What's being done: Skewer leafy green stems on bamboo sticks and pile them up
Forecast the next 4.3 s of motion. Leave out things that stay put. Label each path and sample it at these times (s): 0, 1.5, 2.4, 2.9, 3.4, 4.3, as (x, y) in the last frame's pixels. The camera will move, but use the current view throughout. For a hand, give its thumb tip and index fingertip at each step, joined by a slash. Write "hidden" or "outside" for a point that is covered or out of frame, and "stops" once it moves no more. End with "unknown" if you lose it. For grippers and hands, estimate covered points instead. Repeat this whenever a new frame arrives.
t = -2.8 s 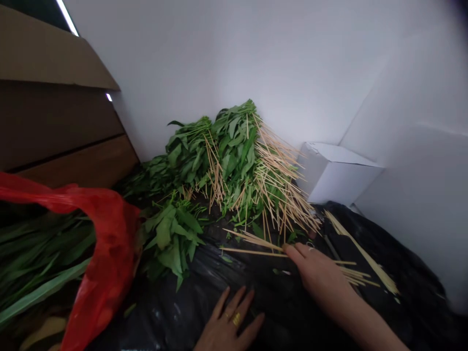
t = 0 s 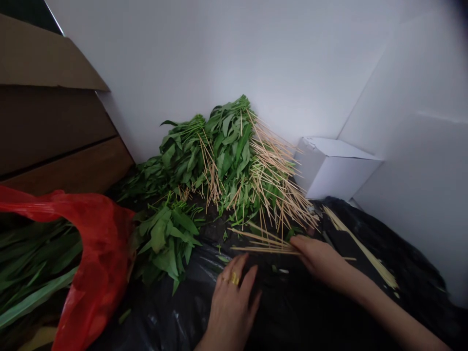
bamboo skewer: (285, 252) (291, 234) (228, 226) (230, 222) stops
loose bamboo skewers: (278, 242) (288, 250) stops
small heap of leafy stems: (165, 239) (165, 239) (171, 237) (170, 243) (160, 245) (153, 242)
leafy green stem: hidden hidden hidden hidden (202, 234) (143, 197)
left hand: (253, 288)/(257, 268) (273, 308)/(268, 268) (169, 233)/(174, 211) (163, 278)/(184, 256) (205, 232)/(207, 230) (147, 197)/(149, 184)
right hand: (296, 251)/(294, 255) (300, 245)/(297, 239) (241, 232)/(235, 226) (243, 230)/(236, 222) stops

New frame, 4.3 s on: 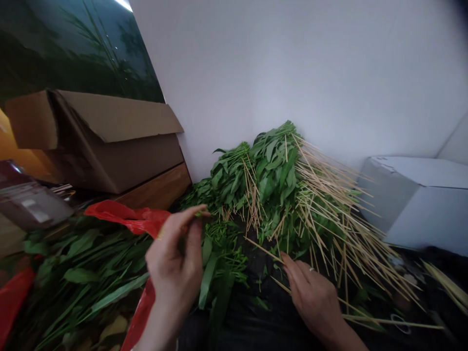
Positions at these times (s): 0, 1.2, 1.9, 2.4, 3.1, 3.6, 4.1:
bamboo skewer: (276, 258) (268, 262) (267, 263) (268, 265) stops
leafy green stem: (200, 222) (239, 264) (238, 267) (239, 268) stops
left hand: (203, 222)/(205, 210) (239, 247)/(240, 242) (241, 248)/(243, 245) (243, 249)/(244, 245) (242, 250)/(240, 245) (241, 251)/(240, 246) (246, 252)/(244, 248)
right hand: (290, 271)/(281, 255) (291, 281)/(275, 261) (291, 281)/(274, 261) stops

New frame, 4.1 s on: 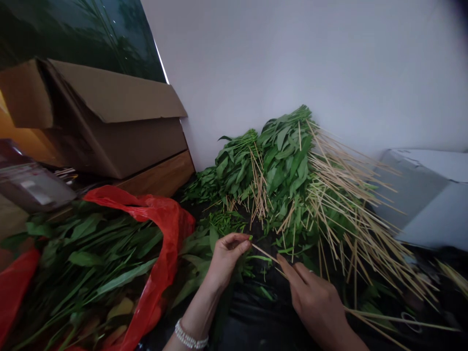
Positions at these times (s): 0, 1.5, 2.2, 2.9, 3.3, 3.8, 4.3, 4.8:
leafy green stem: (244, 261) (246, 265) (266, 267) (274, 259) (274, 259) (278, 257) (278, 257) (263, 268)
leafy green stem: hidden hidden (215, 281) (224, 283) (223, 284) (222, 284) (224, 283) (207, 260)
left hand: (252, 243)/(249, 239) (256, 246)/(254, 246) (268, 262)/(266, 263) (273, 275)/(277, 268) (272, 278)/(274, 275) (273, 269)/(279, 268) (276, 273)/(279, 271) (215, 232)/(213, 226)
right hand: (296, 277)/(279, 257) (291, 279)/(277, 260) (289, 271)/(279, 262) (292, 272)/(279, 261) (291, 272)/(278, 262) (294, 267)/(283, 259) (294, 272)/(282, 260) (297, 274)/(282, 262)

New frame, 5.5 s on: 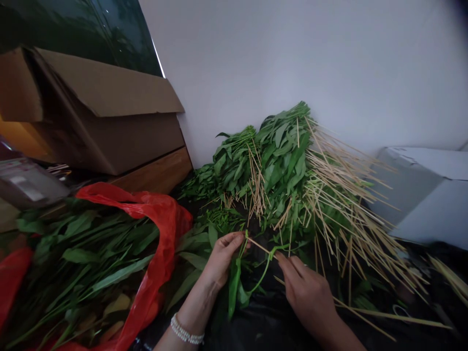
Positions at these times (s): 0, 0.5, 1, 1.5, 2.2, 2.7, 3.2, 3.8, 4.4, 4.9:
leafy green stem: (236, 276) (236, 276) (236, 277) (238, 279) (246, 290) (249, 292) (252, 288) stops
left hand: (246, 237)/(246, 235) (245, 236)/(243, 234) (246, 237)/(245, 236) (250, 240)/(249, 238) (266, 257)/(265, 254) (270, 259)/(269, 260) (246, 241)/(248, 241) (242, 256)/(247, 254) (234, 232)/(230, 229) (238, 234)/(235, 230)
right hand: (289, 270)/(276, 255) (288, 270)/(276, 254) (288, 272)/(275, 256) (289, 273)/(276, 257) (281, 273)/(270, 260) (279, 274)/(271, 264) (284, 270)/(279, 269) (284, 271)/(276, 266) (285, 270)/(277, 265) (285, 272)/(275, 262)

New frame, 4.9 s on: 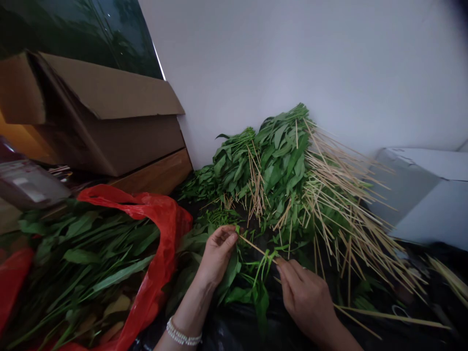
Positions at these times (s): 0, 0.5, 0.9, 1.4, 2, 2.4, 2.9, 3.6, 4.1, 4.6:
leafy green stem: (233, 260) (234, 261) (234, 256) (235, 264) (251, 266) stops
leafy green stem: hidden hidden hidden hidden hidden (237, 246) (239, 252) (238, 253) (239, 254) (238, 257)
left hand: (238, 235)/(235, 230) (241, 238)/(237, 234) (223, 226)/(232, 227) (242, 238)/(241, 238) (254, 246)/(264, 257) (241, 236)/(236, 228) (242, 237)/(243, 228) (241, 235)/(241, 229) (244, 237)/(244, 232) (243, 237)/(243, 237)

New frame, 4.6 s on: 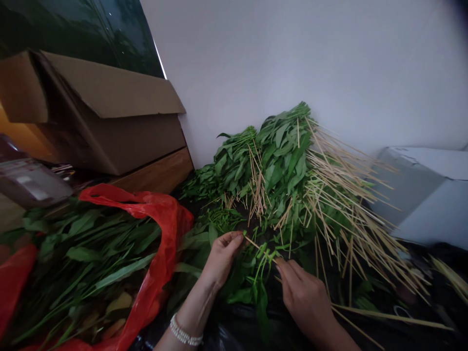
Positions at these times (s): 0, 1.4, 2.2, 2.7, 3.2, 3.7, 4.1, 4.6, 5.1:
bamboo skewer: (268, 254) (268, 260) (276, 247) (275, 249) (275, 250) (275, 251) (275, 252) (274, 251) (269, 265)
leafy green stem: hidden (249, 226) (247, 247) (247, 252) (247, 254) (250, 256) (251, 257) (251, 261) (246, 270)
left hand: (244, 236)/(244, 236) (255, 225)/(258, 221) (252, 227)/(254, 225) (251, 229)/(249, 226) (251, 230)/(248, 227) (254, 233)/(250, 231) (255, 234)/(252, 233) (263, 242)/(261, 241) (250, 237)/(246, 238)
right hand: (284, 272)/(274, 261) (282, 276)/(273, 267) (290, 264)/(282, 255) (290, 265)/(282, 254) (289, 266)/(281, 255) (289, 266)/(280, 256) (289, 266)/(279, 259) (287, 266)/(278, 257) (283, 276)/(280, 282)

